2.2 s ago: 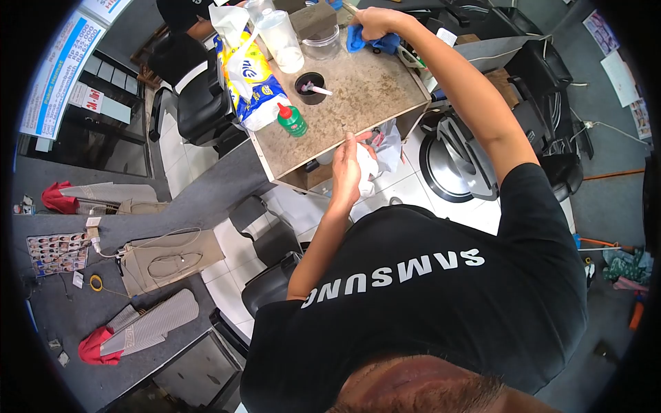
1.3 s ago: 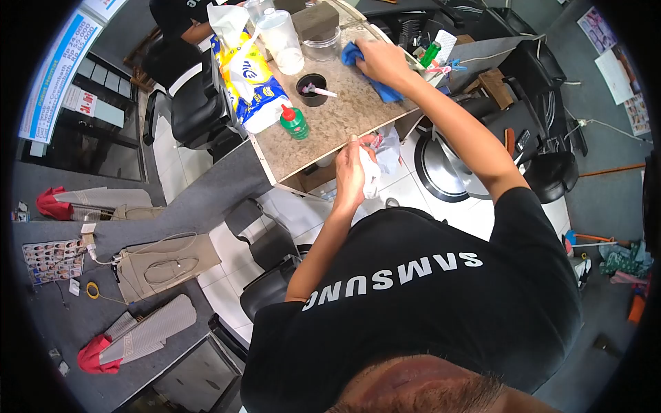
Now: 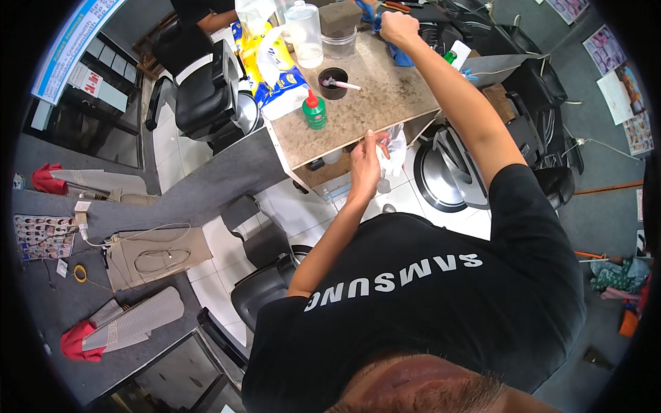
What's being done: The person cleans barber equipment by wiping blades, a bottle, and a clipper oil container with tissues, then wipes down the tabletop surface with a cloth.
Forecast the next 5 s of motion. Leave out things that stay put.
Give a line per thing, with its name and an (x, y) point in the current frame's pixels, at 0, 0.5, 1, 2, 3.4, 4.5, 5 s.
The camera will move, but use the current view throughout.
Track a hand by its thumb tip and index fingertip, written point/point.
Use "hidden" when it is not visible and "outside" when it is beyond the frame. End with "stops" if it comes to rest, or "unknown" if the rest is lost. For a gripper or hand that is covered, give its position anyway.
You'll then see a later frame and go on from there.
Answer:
blue cleaning cloth: (390, 41) (390, 38) (388, 53) (411, 117) (422, 117) (390, 59) (405, 142)
small crumpled white tissue: (384, 160) (385, 160) (384, 161) (383, 165) (376, 188) (372, 170) (370, 181)
left hand: (368, 131)/(387, 139) (368, 131)/(387, 139) (369, 131)/(387, 138) (369, 131)/(387, 141) (372, 152)/(383, 159) (355, 136)/(370, 155) (355, 136)/(371, 154)
right hand: (381, 28)/(382, 20) (380, 23)/(382, 21) (378, 36)/(374, 27) (412, 113)/(401, 112) (417, 96)/(409, 89) (380, 44)/(373, 34) (418, 151)/(406, 140)

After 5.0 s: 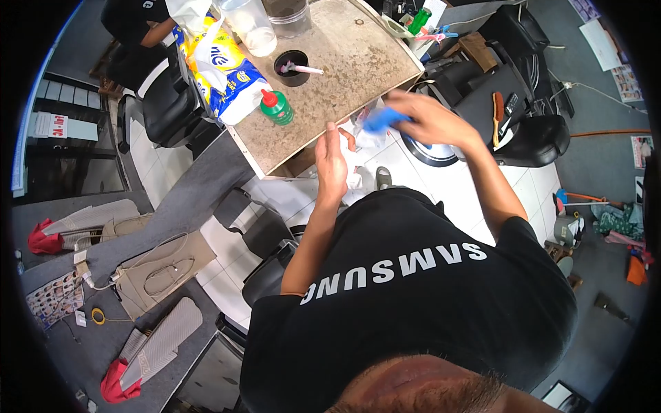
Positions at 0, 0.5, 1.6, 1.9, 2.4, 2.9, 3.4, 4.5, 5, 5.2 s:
blue cleaning cloth: (384, 121) (466, 229) (472, 212) (469, 197) (462, 194) (455, 188) (450, 195) (450, 201) (447, 186) (447, 168)
small crumpled white tissue: (352, 170) (372, 174) (419, 168) (381, 133) (340, 112) stops
green bottle with red cap: (276, 107) (276, 107) (276, 107) (276, 107) (276, 107) (273, 107) (335, 86) (333, 9) stops
black cup with toothbrush: (292, 68) (292, 68) (292, 68) (292, 68) (292, 68) (292, 68) (292, 68) (292, 68) (311, 51) (331, 30)
left hand: (327, 123)/(348, 139) (367, 179)/(368, 145) (418, 164)/(407, 168) (387, 138)/(373, 133) (375, 129)/(355, 122) (301, 106)/(263, 113) (365, 92)/(328, 85) (367, 111)/(350, 105) (328, 58)/(304, 66) (344, 37)/(315, 36)
right hand: (401, 129)/(385, 118) (471, 217)/(469, 215) (467, 214)/(470, 215) (467, 196)/(469, 196) (461, 192)/(463, 190) (453, 187)/(457, 185) (448, 192)/(454, 192) (448, 200)/(454, 200) (447, 178)/(451, 176) (450, 157)/(450, 154)

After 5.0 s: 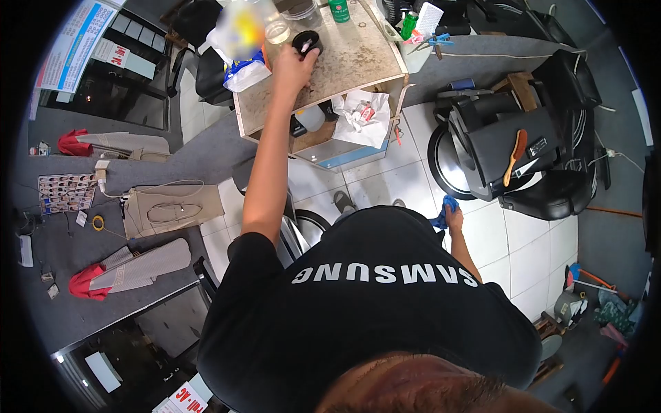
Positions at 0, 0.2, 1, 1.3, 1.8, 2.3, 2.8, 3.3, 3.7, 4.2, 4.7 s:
blue cleaning cloth: (445, 212) (440, 189) (277, 119) (359, 157) (391, 173) (378, 163) (381, 140) (373, 138) (360, 132) stops
black cup with toothbrush: (307, 44) (334, 29) stops
left hand: (319, 51)/(301, 56) (343, 36)/(321, 33) (266, 156)/(262, 150) (259, 159)/(256, 153) (352, 132)/(343, 106) (357, 141)/(359, 116) (353, 116)/(349, 108) (354, 113)/(348, 99) (356, 115)/(351, 97) (359, 113)/(352, 94) (356, 115)/(358, 110)
right hand: (446, 203)/(453, 203) (444, 177)/(449, 177) (294, 137)/(287, 120) (359, 157)/(355, 152) (380, 155)/(386, 143) (371, 147)/(368, 131) (377, 122)/(388, 112) (369, 116)/(379, 111) (361, 123)/(364, 116) (362, 125)/(363, 119) (364, 122)/(367, 115)

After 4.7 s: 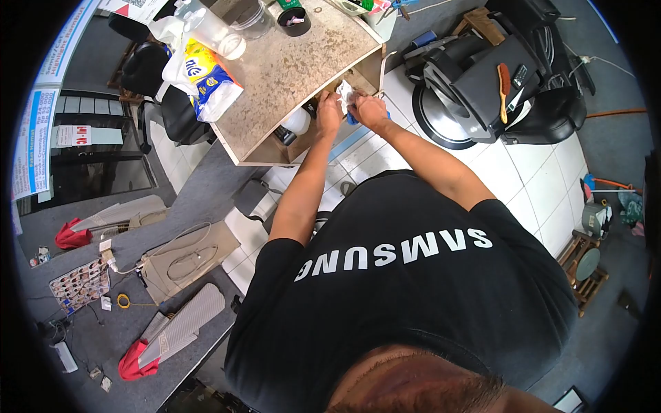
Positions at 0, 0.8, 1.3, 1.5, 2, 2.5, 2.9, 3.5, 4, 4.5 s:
blue cleaning cloth: (353, 119) (354, 118) (367, 124) (362, 113) (362, 112) (365, 115) (388, 132) (332, 57) (329, 49) (257, 147)
white tissue sheet with red-printed wrappers: (345, 95) (346, 100) (350, 96) (350, 94) (350, 94) (356, 94) (362, 90) (371, 89) (367, 89) (363, 89)
left hand: (340, 102)/(339, 97) (333, 109)/(340, 93) (351, 99)/(345, 88) (349, 96)/(337, 85) (350, 96)/(339, 90) (359, 103)/(356, 90) (364, 99)/(360, 90) (369, 99)/(362, 87) (368, 96)/(364, 84) (372, 107)/(362, 91)
right hand: (350, 107)/(350, 98) (349, 105)/(346, 100) (354, 106)/(359, 97) (357, 100)/(362, 95) (360, 99)/(364, 93) (362, 98)/(366, 93) (390, 109)/(387, 112) (317, 80)/(304, 68) (344, 59)/(329, 47) (254, 156)/(233, 158)

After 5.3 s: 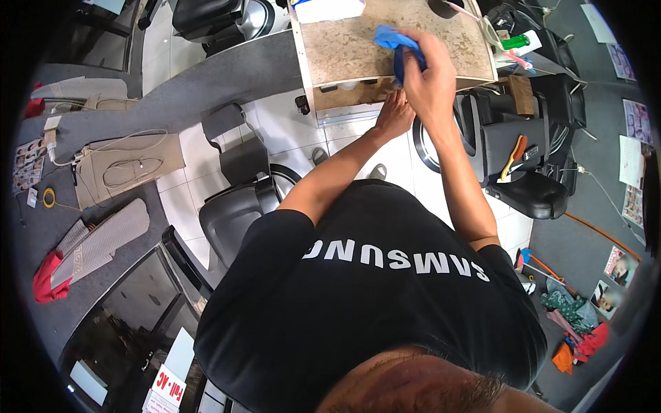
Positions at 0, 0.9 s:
blue cleaning cloth: (402, 50) (358, 150)
left hand: (424, 109)/(419, 87) (325, 143)/(327, 141)
right hand: (400, 61)/(387, 41) (359, 145)/(357, 142)

